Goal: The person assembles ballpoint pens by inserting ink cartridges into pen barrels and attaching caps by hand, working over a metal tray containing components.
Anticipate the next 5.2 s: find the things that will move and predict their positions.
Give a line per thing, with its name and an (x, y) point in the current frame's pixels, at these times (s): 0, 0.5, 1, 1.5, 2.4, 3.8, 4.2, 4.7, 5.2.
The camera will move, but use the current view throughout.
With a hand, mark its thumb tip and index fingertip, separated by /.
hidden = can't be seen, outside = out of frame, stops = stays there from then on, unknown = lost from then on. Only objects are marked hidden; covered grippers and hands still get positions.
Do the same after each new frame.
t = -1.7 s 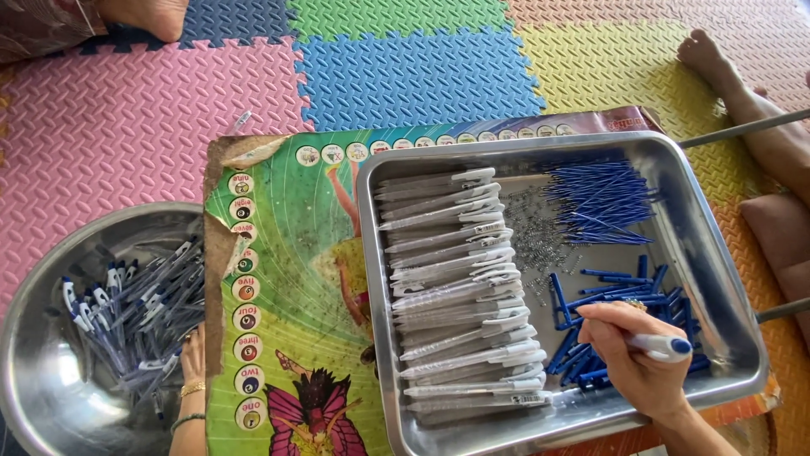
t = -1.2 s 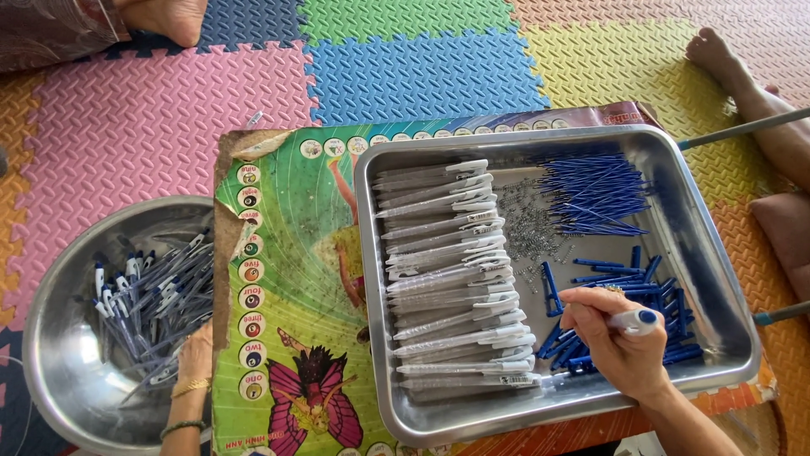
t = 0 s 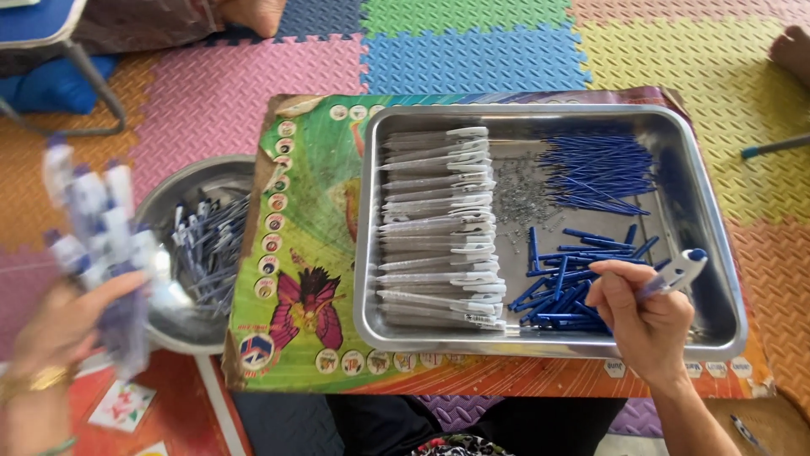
white and blue ballpoint pen: (663, 280) (651, 273) (623, 270) (599, 271) (540, 277) (658, 262) (634, 306) (644, 176) (689, 212)
bunch of ballpoint pens: (104, 253) (317, 265) hidden hidden hidden hidden hidden hidden hidden
white and blue ballpoint pen: hidden hidden (317, 242) (294, 247) (501, 222) (528, 250) (524, 251) (527, 291) (513, 304)
white and blue ballpoint pen: hidden (310, 321) (332, 323) stops
blue pen plunger: hidden hidden hidden hidden hidden hidden hidden (580, 231) (644, 254)
left hand: (147, 276)/(143, 266) (343, 257)/(335, 248) (335, 233)/(327, 213) (307, 227)/(302, 209) (517, 227)/(506, 190) (542, 255)/(542, 219) (537, 257)/(541, 223) (538, 303)/(561, 247) (531, 305)/(560, 245)
right hand: (610, 275)/(592, 272) (607, 285)/(589, 278) (597, 281)/(583, 273) (580, 285)/(567, 280) (531, 297)/(512, 301) (543, 241)/(558, 237) (569, 258)/(556, 266) (604, 202)/(587, 217) (663, 229)/(649, 241)

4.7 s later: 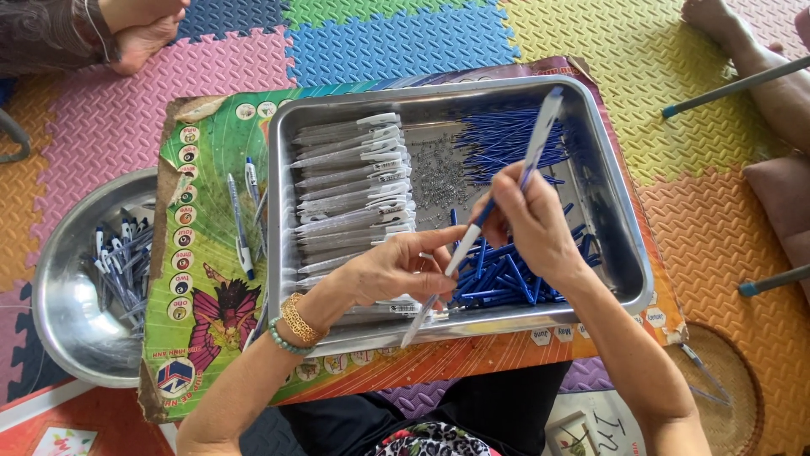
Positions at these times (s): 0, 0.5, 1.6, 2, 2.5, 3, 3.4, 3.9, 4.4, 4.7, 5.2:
white and blue ballpoint pen: (534, 152) (589, 181) (570, 128) (592, 117) (567, 128) (565, 137) (565, 156) (482, 175) (534, 176) (541, 209) (534, 220)
white and blue ballpoint pen: (443, 279) (431, 294) (380, 136) (361, 125) (344, 120) hidden hidden hidden hidden hidden hidden
white and blue ballpoint pen: (239, 227) (239, 227) (239, 227) (239, 227) (239, 227) (239, 227) (196, 176) (423, 231) (434, 236) stops
blue pen plunger: (485, 213) (555, 226) hidden hidden hidden hidden hidden hidden hidden hidden hidden
thin blue ink refill: hidden (490, 212) (506, 153) (533, 142) hidden hidden hidden hidden hidden hidden hidden
left hand: (453, 289)/(473, 230) (445, 293)/(472, 228) (408, 167)/(413, 169) (371, 129)/(389, 128) (336, 128)/(352, 117) (248, 216)/(224, 191) (213, 184)/(209, 170) (412, 244)/(420, 240) (442, 248)/(445, 208) stops
right hand: (501, 182)/(489, 198) (568, 200)/(559, 213) (541, 137)/(532, 138) (573, 131)/(565, 124) (558, 140)/(555, 122) (550, 143)/(549, 131) (532, 169)/(517, 160) (460, 185)/(438, 181) (508, 180)/(470, 196) (464, 217)/(473, 214) (447, 227)/(458, 221)

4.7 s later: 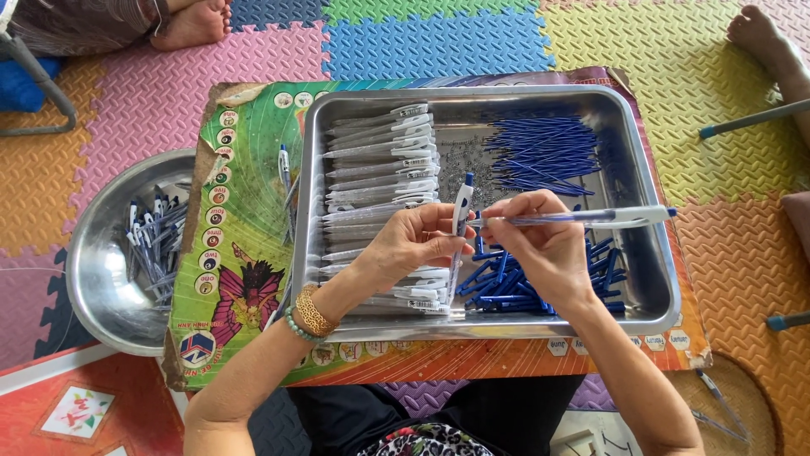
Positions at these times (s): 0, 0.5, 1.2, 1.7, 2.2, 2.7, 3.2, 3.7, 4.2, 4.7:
white and blue ballpoint pen: (572, 218) (563, 229) (541, 163) (530, 160) (580, 200) (519, 175) (544, 168) (554, 168) (553, 158) (590, 158)
white and blue ballpoint pen: (459, 239) (457, 241) (456, 251) (450, 282) (431, 268) (440, 193) (424, 168) (393, 164) (378, 166) (383, 166)
blue pen plunger: hidden hidden hidden (497, 222) (561, 250) hidden hidden hidden hidden hidden
thin blue ink refill: hidden hidden hidden hidden hidden hidden (501, 199) (520, 186) (529, 185) hidden
left hand: (466, 244)/(473, 213) (467, 246)/(473, 212) (465, 255)/(479, 226) (463, 286)/(482, 238) (447, 273)/(470, 235) (475, 206)/(475, 209) (443, 178)/(455, 183) (410, 170)/(421, 173) (387, 182)/(397, 173) (376, 175)/(390, 163)
right hand: (493, 219)/(501, 217) (473, 228)/(485, 223) (513, 190)/(496, 177) (504, 193)/(498, 217) (573, 221)/(570, 235) (507, 186)/(480, 197) (523, 204)/(513, 197) (554, 184)/(553, 180) (565, 174)/(559, 170) (588, 170)/(589, 165)

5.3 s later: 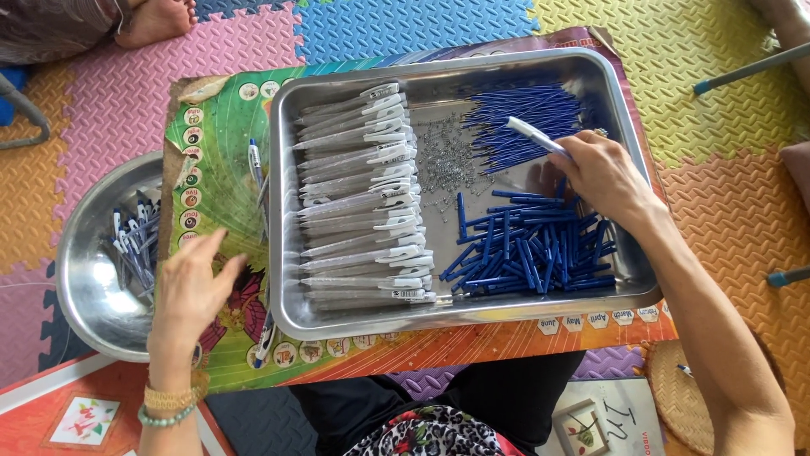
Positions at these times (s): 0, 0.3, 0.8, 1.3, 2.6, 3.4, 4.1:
white and blue ballpoint pen: (544, 142) (529, 158) (524, 182) (553, 175) (533, 216) (523, 234) (526, 187)
white and blue ballpoint pen: hidden hidden (263, 208) (240, 275) (412, 243) (415, 247) (418, 246)
left hand: (239, 255)/(228, 230) (262, 249)/(246, 229) (262, 236)/(262, 220) (226, 313)/(238, 284) (424, 259)/(429, 209) (430, 257)/(428, 213) (436, 254)/(447, 209)
right hand: (554, 158)/(556, 152) (538, 173)/(539, 168) (520, 201)/(515, 191) (515, 209)/(506, 226) (433, 229)/(441, 222) (421, 233)/(430, 226) (462, 184)/(446, 168)

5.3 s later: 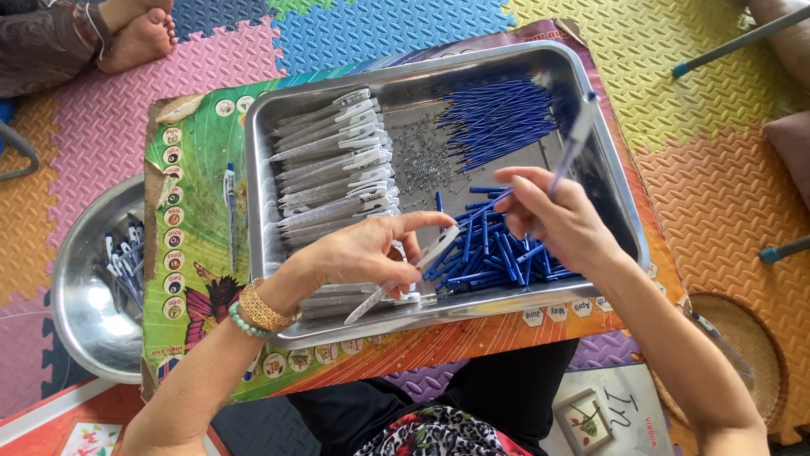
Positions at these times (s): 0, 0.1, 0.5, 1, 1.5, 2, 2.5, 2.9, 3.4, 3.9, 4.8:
white and blue ballpoint pen: (567, 158) (564, 146) (560, 140) (581, 95) (619, 144) (647, 139) (593, 194) (526, 205) (523, 206) (551, 251) (575, 151)
white and blue ballpoint pen: (402, 275) (398, 264) (362, 176) (346, 218) (347, 244) hidden hidden hidden hidden hidden hidden
white and blue ballpoint pen: (232, 215) (232, 215) (232, 215) (232, 215) (232, 215) (234, 210) (332, 204) (413, 230) (421, 231) (421, 243) (408, 271)
thin blue ink refill: (483, 206) (480, 198) (488, 160) (506, 153) hidden hidden hidden hidden hidden hidden hidden
left hand: (413, 278)/(452, 223) (406, 262)/(444, 209) (378, 178)/(391, 180) (353, 230)/(362, 214) (350, 252)/(361, 233) (243, 226)/(227, 222) (340, 213)/(339, 190) (419, 241)/(425, 194) (430, 245)/(434, 197) (427, 251)/(433, 211) (415, 279)/(440, 225)
right hand: (524, 181)/(505, 174) (520, 164)/(503, 169) (520, 139)/(509, 149) (551, 119)/(544, 111) (593, 140)/(587, 132) (608, 139)/(596, 135) (529, 183)/(511, 206) (436, 216)/(445, 204) (436, 215)/(439, 206) (452, 223)/(452, 231) (552, 174)/(548, 192)

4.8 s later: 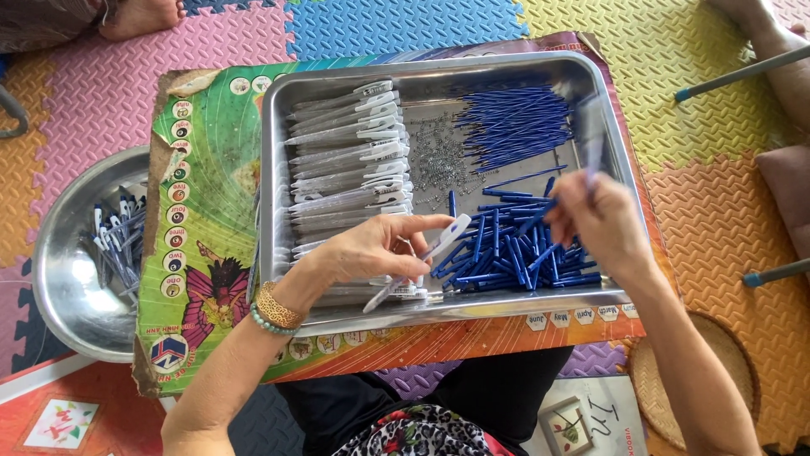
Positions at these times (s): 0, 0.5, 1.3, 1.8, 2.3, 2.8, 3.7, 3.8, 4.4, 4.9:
white and blue ballpoint pen: (592, 158) (513, 155) (577, 120) (576, 116) (561, 123) (539, 147) (474, 202) (444, 222) (444, 197) (584, 180)
white and blue ballpoint pen: (418, 263) (431, 200) (379, 136) (379, 136) (345, 140) hidden hidden hidden hidden hidden
white and blue ballpoint pen: hidden hidden hidden hidden hidden (250, 235) (223, 216) (269, 219) (368, 184) (427, 194)
thin blue ink refill: hidden hidden (497, 149) (518, 143) hidden hidden hidden hidden hidden hidden
left hand: (424, 272)/(452, 220) (436, 192)/(454, 196) (393, 139)/(401, 145) (391, 145)/(395, 144) (354, 150)/(363, 132) (253, 215)/(248, 188) (229, 201)/(217, 164) (271, 203)/(263, 162) (371, 170)/(372, 132) (428, 192)/(438, 149)
right hand: (567, 178)/(562, 196) (501, 179)/(475, 183) (549, 152)/(541, 151) (559, 138)/(557, 140) (564, 143)/(566, 129) (545, 168)/(546, 168) (497, 203)/(485, 200) (476, 210)/(456, 214) (450, 230)/(439, 215) (549, 174)/(511, 201)

